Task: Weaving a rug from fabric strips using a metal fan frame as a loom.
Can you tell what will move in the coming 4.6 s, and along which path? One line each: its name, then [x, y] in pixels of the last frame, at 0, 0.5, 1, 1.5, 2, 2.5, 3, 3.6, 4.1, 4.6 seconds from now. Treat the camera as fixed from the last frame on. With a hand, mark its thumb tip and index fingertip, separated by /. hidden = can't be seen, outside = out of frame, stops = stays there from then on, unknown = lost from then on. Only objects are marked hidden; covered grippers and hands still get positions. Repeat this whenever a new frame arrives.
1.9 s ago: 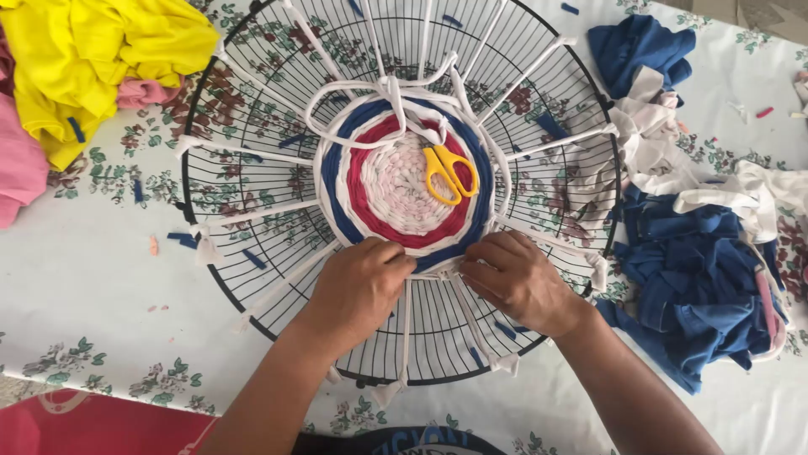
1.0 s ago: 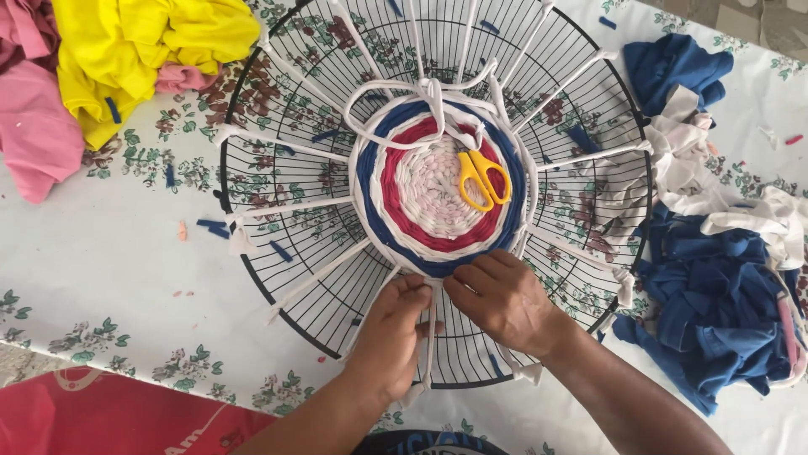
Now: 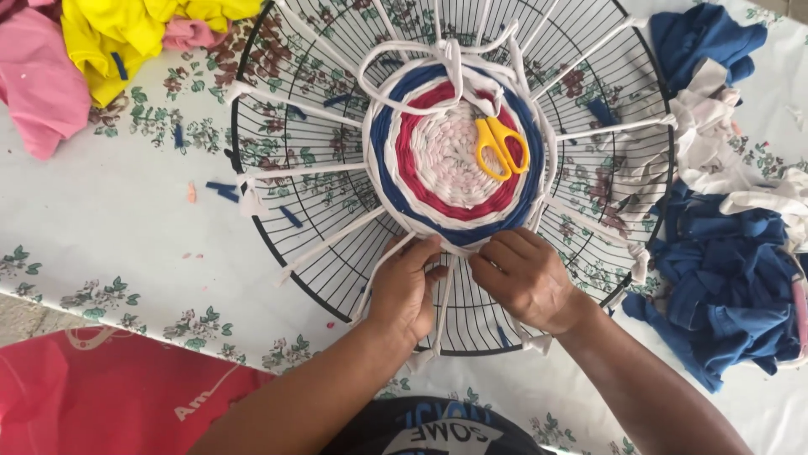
left hand: [441, 238]/[422, 239] [449, 231]/[433, 230] [472, 228]/[470, 237] [488, 240]/[481, 238] [491, 245]/[482, 238] [492, 237]/[476, 237] [501, 251]/[482, 242] [466, 276]/[454, 271] [530, 134]/[531, 147] [527, 70]/[523, 77]
right hand: [465, 257]/[474, 265] [512, 238]/[505, 242] [506, 244]/[519, 245] [549, 225]/[545, 225] [549, 183]/[532, 183] [566, 192]/[553, 176] [570, 172]/[577, 169] [560, 154]/[565, 153] stops

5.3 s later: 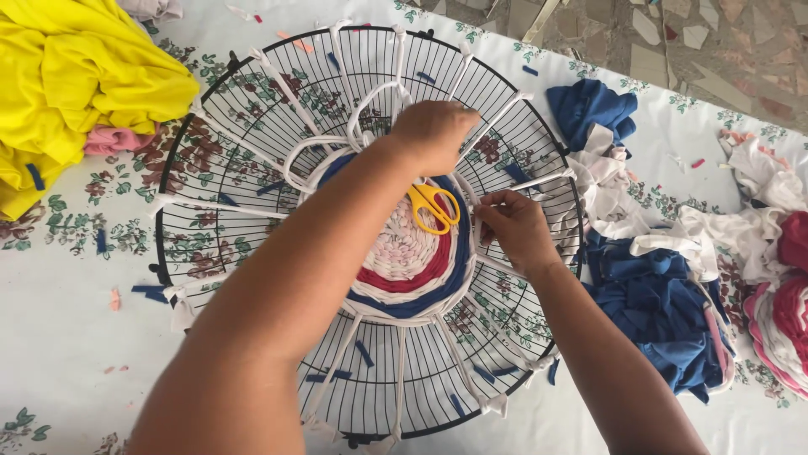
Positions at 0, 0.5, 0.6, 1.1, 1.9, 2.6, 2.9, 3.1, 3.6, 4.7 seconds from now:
white fabric weaving strip: [364, 134] [372, 136] [371, 138] [373, 139] [369, 140] [360, 132] [395, 161] [375, 148] [371, 136] [417, 136]
left hand: [441, 138]/[466, 128] [445, 154]/[445, 158] [442, 151]/[444, 157] [447, 145]/[452, 149] [444, 151]/[450, 154] [443, 135]/[431, 148] [403, 119]/[401, 129] [369, 117]/[376, 116] [358, 119]/[363, 123] [410, 117]/[407, 114]
right hand: [478, 209]/[481, 206] [477, 211]/[488, 205] [477, 210]/[487, 205] [475, 212]/[487, 210] [473, 214]/[481, 212] [471, 218]/[476, 210] [471, 216]/[471, 207] [472, 218]/[473, 205] [343, 186]/[341, 146] [378, 150]/[404, 108]

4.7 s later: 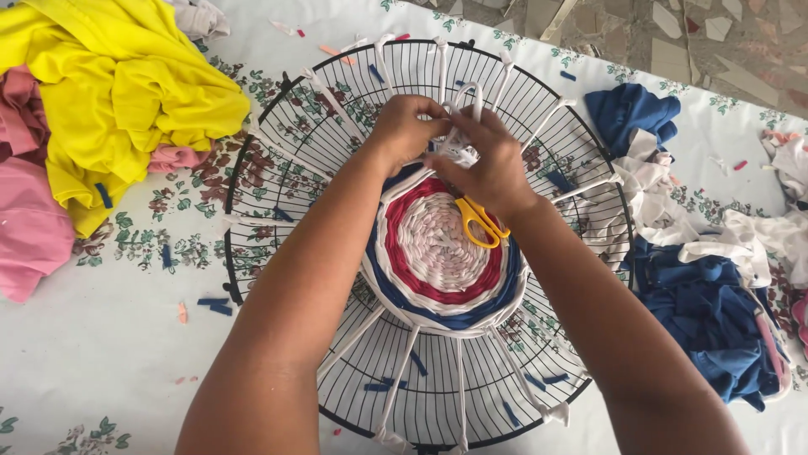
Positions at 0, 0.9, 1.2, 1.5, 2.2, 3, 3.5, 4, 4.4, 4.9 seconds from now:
white fabric weaving strip: [457, 142] [436, 208] [458, 171] [501, 136] [443, 127] [452, 123] [460, 115] [421, 98] [464, 99] [464, 119]
left hand: [450, 123]/[447, 120] [438, 132]/[433, 127] [434, 132]/[437, 125] [442, 143]/[446, 146] [423, 135]/[420, 100] [434, 133]/[436, 98] [434, 146]/[443, 111] [418, 119]/[423, 112] [463, 107]/[472, 105] [461, 112]/[459, 112]
right hand: [424, 158]/[449, 115] [445, 267]/[426, 250] [485, 189]/[473, 185] [545, 104]/[559, 98] [459, 98]/[448, 113] [454, 132]/[462, 87] [479, 72]/[478, 63] [446, 48]/[443, 31] [483, 81]/[478, 72] [466, 131]/[457, 98]

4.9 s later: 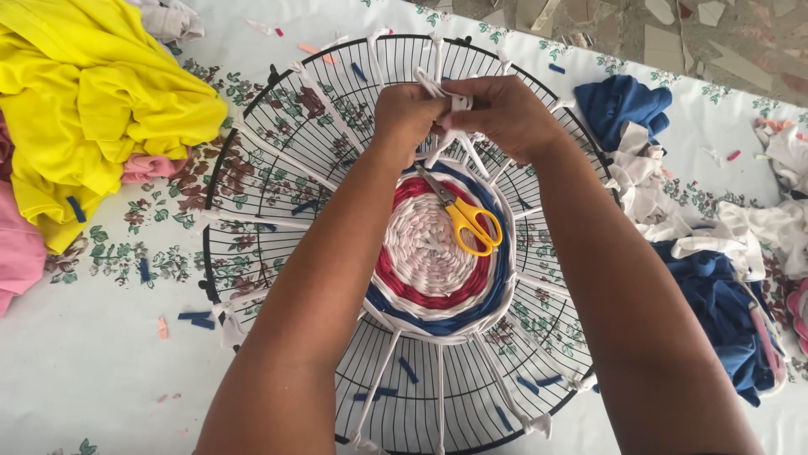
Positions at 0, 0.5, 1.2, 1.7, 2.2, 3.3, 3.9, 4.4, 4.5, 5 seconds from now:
white fabric weaving strip: [449, 114] [455, 130] [419, 113] [391, 93] [393, 115] [359, 101] [361, 103] [384, 90] [380, 95] [369, 100]
left hand: [446, 106]/[445, 106] [453, 127]/[464, 118] [415, 116]/[415, 99] [378, 105]/[383, 90] [409, 132]/[396, 99] [354, 80]/[347, 58] [356, 81]/[351, 63] [362, 73]/[381, 74] [371, 87]/[380, 74] [327, 46]/[352, 33]
right hand: [452, 126]/[441, 92] [459, 130]/[463, 124] [467, 109]/[459, 72] [445, 130]/[430, 114] [448, 119]/[434, 124] [438, 139]/[439, 140] [428, 128]/[430, 133] [403, 82]/[397, 64] [390, 105]/[375, 83] [394, 129]/[370, 112]

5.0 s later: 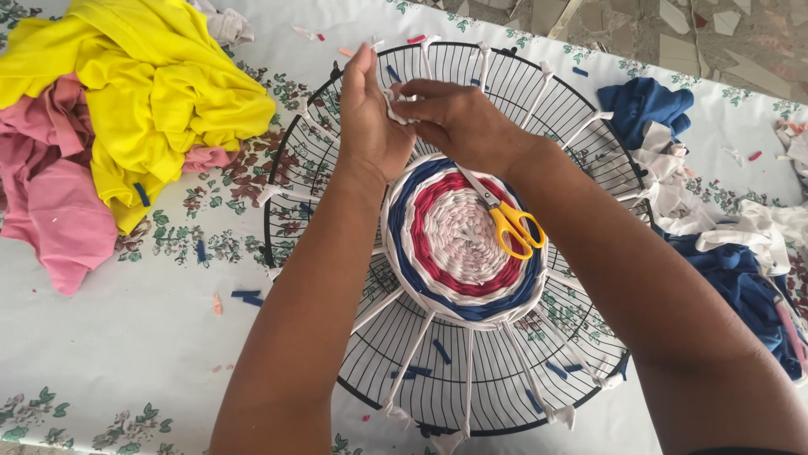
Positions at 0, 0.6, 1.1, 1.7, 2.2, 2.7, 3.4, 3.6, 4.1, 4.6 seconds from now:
white fabric weaving strip: [396, 106] [405, 101] [402, 144] [394, 145] [385, 124] [383, 131] [352, 151] [347, 158] [326, 146] [359, 160]
left hand: [360, 56]/[382, 45] [369, 99]/[400, 109] [398, 131]/[396, 115] [387, 132]/[386, 135] [365, 109]/[379, 107] [394, 164]/[376, 79] [335, 140]/[349, 128] [332, 143]/[347, 139] [321, 133]/[323, 104] [349, 148]/[357, 127]
right hand: [420, 133]/[398, 117] [423, 97]/[417, 75] [399, 129]/[388, 131] [459, 135]/[454, 132] [434, 144]/[422, 120] [396, 139]/[384, 130] [409, 129]/[406, 121] [410, 109]/[409, 99] [390, 150]/[387, 142] [377, 148]/[374, 149]

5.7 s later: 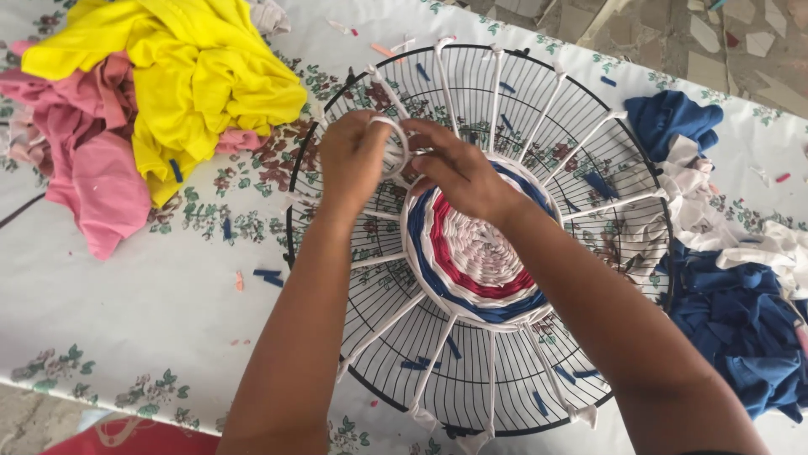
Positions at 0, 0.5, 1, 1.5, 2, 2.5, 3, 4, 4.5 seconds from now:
white fabric weaving strip: [393, 147] [408, 187] [382, 201] [384, 211] [388, 208] [366, 234] [366, 256] [404, 248] [462, 249]
left hand: [386, 127]/[392, 130] [381, 173]/[378, 161] [366, 219]/[371, 183] [371, 203]/[371, 159] [370, 207]/[367, 149] [359, 204]/[387, 176] [375, 193]/[387, 174] [380, 196]/[383, 182] [372, 198]/[374, 186]
right hand: [417, 159]/[403, 121] [423, 177]/[429, 164] [376, 185]/[377, 182] [393, 215]/[372, 173] [397, 204]/[368, 152] [365, 230]/[379, 228] [404, 285]/[390, 260] [441, 294]/[433, 298] [507, 273]/[490, 260]

